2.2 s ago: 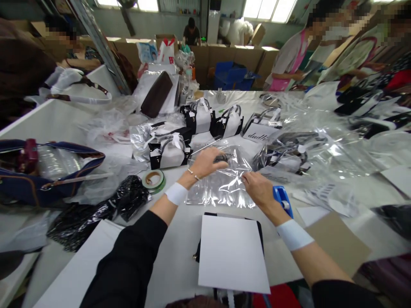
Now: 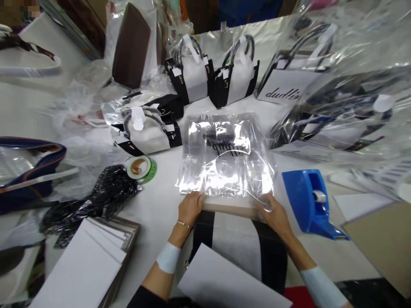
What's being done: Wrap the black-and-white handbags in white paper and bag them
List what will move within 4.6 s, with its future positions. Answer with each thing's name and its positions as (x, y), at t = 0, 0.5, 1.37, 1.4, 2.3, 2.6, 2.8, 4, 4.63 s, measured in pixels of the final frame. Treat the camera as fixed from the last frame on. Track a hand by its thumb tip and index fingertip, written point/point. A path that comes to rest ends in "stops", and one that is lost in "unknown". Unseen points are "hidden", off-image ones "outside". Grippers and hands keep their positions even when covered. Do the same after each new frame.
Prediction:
black-and-white handbag: (238, 250) (238, 250) (234, 239) (234, 237) (227, 231) (229, 228) (228, 224) (232, 222) (230, 220)
white card sheet: (228, 282) (228, 282) (228, 282) (228, 282) (221, 259) (214, 259) (218, 255) (235, 228) (230, 223)
left hand: (202, 195)/(202, 200) (201, 198)/(204, 203) (192, 203)/(195, 203) (192, 202)/(195, 203) (176, 254)/(192, 210) (195, 216)/(194, 204) (196, 226)/(197, 201) (194, 190)/(191, 191) (196, 215)/(199, 217)
right hand: (254, 201)/(259, 202) (257, 211)/(257, 214) (276, 222)/(278, 221) (275, 222)/(278, 222) (291, 291)/(266, 225) (250, 230)/(260, 209) (253, 214)/(258, 204) (253, 203)/(260, 204) (265, 200)/(270, 204)

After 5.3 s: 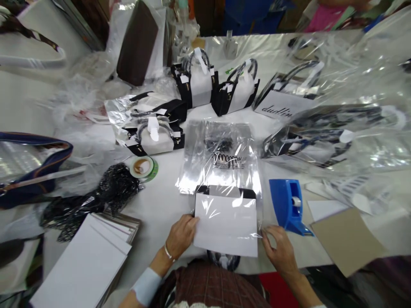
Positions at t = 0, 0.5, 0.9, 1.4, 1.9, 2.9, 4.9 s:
black-and-white handbag: (225, 218) (225, 218) (214, 225) outside outside outside (317, 137)
white card sheet: (226, 225) (226, 225) (208, 236) (213, 251) (219, 271) outside hidden
white card sheet with brown back: hidden hidden hidden hidden outside outside (302, 148)
clear plastic bag with logo: (226, 178) (225, 177) (214, 219) (212, 272) outside outside (315, 135)
left hand: (192, 225)/(198, 220) (189, 212)/(192, 215) (173, 269)/(179, 268) (97, 281)/(121, 276) (169, 246)/(170, 253) (160, 287)/(160, 286) (291, 156)/(289, 158)
right hand: (264, 235)/(263, 231) (252, 215)/(247, 209) (249, 278)/(248, 278) (340, 278)/(336, 253) outside outside/(257, 289) (350, 156)/(348, 150)

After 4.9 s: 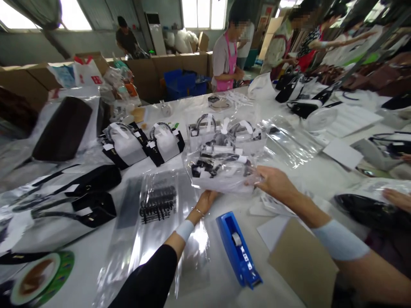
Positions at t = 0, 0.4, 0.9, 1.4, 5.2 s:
black-and-white handbag: (222, 171) (219, 189) (221, 183) stops
white card sheet with brown back: (220, 182) (219, 204) (220, 194) (220, 200) (220, 200)
clear plastic bag with logo: (222, 169) (220, 189) (221, 183) stops
left hand: (218, 192)/(220, 193) (204, 204)/(205, 200) (210, 194)/(215, 202) (208, 197)/(208, 202) outside/(124, 303)
right hand: (247, 181)/(246, 175) (244, 202)/(245, 197) (239, 183)/(238, 177) (252, 182)/(252, 175) unknown

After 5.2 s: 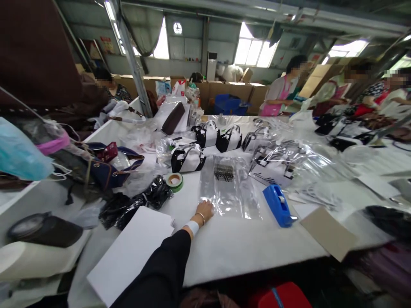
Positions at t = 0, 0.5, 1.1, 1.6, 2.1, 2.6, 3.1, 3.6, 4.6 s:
black-and-white handbag: (188, 160) (189, 161) (212, 176) (231, 227) (233, 234) (235, 236) (233, 229) stops
left hand: (211, 212)/(212, 206) (196, 147)/(196, 144) (216, 155)/(215, 156) (236, 280)/(238, 270) (224, 229)/(222, 209) (192, 209)/(194, 204) unknown

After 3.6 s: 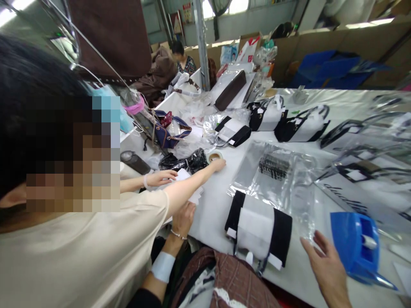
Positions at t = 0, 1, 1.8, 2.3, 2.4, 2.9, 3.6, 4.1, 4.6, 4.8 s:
black-and-white handbag: (258, 228) (257, 226) (256, 241) (256, 238) (256, 236) (254, 231) (251, 230) (256, 230) stops
white card sheet with brown back: hidden (223, 154) (236, 179) (249, 204) (248, 203) hidden hidden hidden hidden hidden
left hand: (197, 208)/(202, 212) (210, 159)/(204, 156) (222, 186)/(217, 183) (230, 217)/(226, 224) (227, 219)/(222, 223) (227, 209)/(229, 212) (229, 212)/(231, 212) (195, 201)/(194, 188) (185, 211)/(187, 201) (184, 210)/(186, 200)
right hand: (302, 234)/(315, 231) (282, 214)/(279, 208) (293, 262)/(296, 263) (286, 251)/(290, 250) (287, 244)/(290, 240) (282, 240)/(276, 240) (281, 237)/(273, 238) (296, 246)/(294, 249) unknown

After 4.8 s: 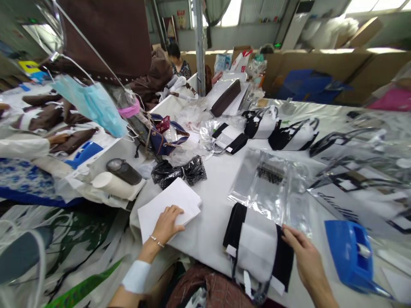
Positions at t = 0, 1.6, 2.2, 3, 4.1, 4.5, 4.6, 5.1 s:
black-and-white handbag: (259, 245) (257, 235) stops
white card sheet: (168, 210) (264, 239) (268, 224) (275, 220) stops
left hand: (182, 225)/(184, 213) (279, 298)/(278, 301) (250, 203)/(250, 199) (262, 198)/(260, 191) (264, 198)/(261, 199) (247, 195)/(246, 193) (244, 194)/(245, 192) (253, 194)/(250, 190)
right hand: (286, 229)/(285, 227) (262, 228)/(263, 213) (260, 225)/(259, 212) (272, 199)/(272, 202) (271, 200)/(273, 203) (286, 214)/(286, 215) (287, 216)/(285, 218) (288, 210)/(290, 219)

